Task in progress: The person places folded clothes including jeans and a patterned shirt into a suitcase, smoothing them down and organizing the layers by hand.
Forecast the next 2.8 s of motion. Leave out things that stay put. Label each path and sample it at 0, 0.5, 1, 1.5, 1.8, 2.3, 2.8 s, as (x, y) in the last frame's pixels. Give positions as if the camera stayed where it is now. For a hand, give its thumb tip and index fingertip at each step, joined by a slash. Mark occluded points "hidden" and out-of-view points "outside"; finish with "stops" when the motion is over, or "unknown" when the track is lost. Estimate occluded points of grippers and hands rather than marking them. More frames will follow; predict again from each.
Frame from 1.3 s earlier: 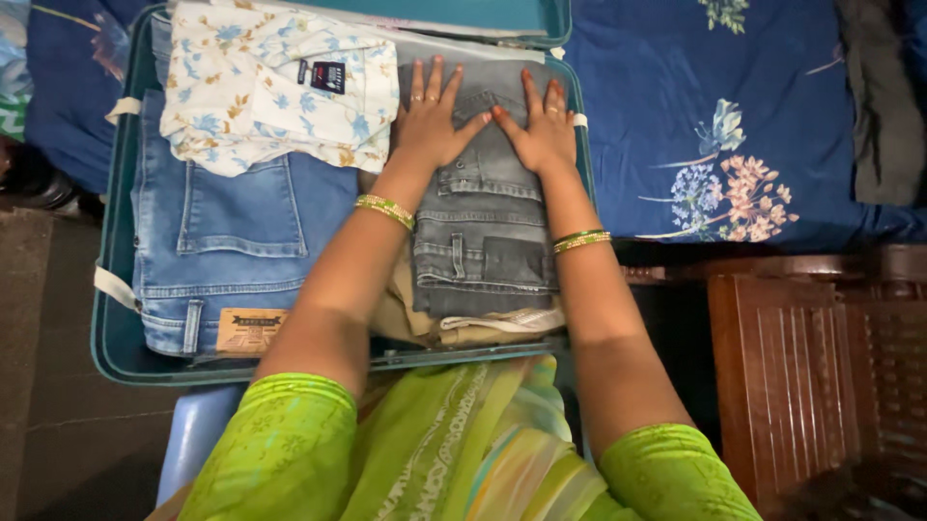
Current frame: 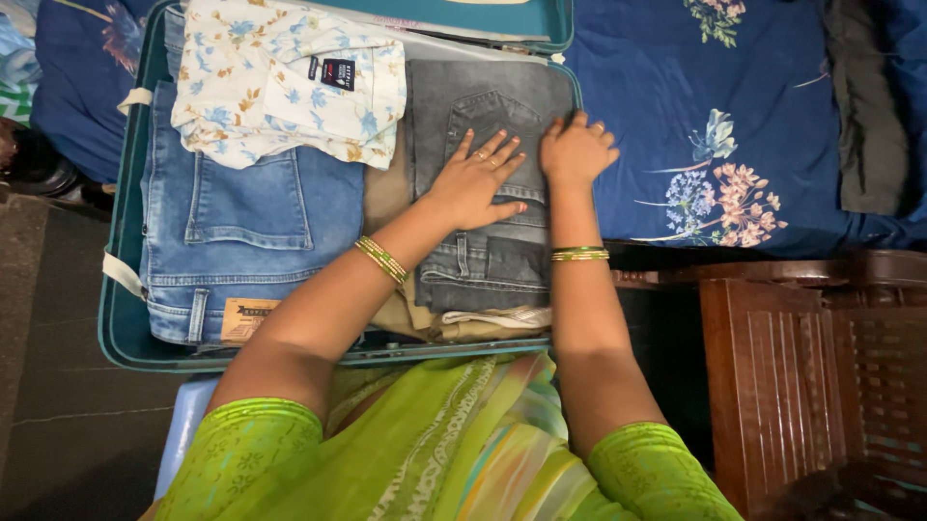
white elastic suitcase strap: hidden hidden (564, 115) (523, 124) (465, 117) (457, 131) (445, 100)
left hand: (521, 211)/(519, 155) (522, 211)/(520, 155) (521, 210)/(520, 154) (508, 198)/(517, 147) (474, 114)/(492, 116) (445, 88)/(456, 106) (417, 56)/(443, 57)
right hand: (556, 118)/(581, 113) (579, 133)/(600, 137) (553, 109)/(561, 125) (458, 130)/(472, 132) (497, 111)/(498, 111) (485, 174)/(475, 174) (522, 215)/(519, 198)

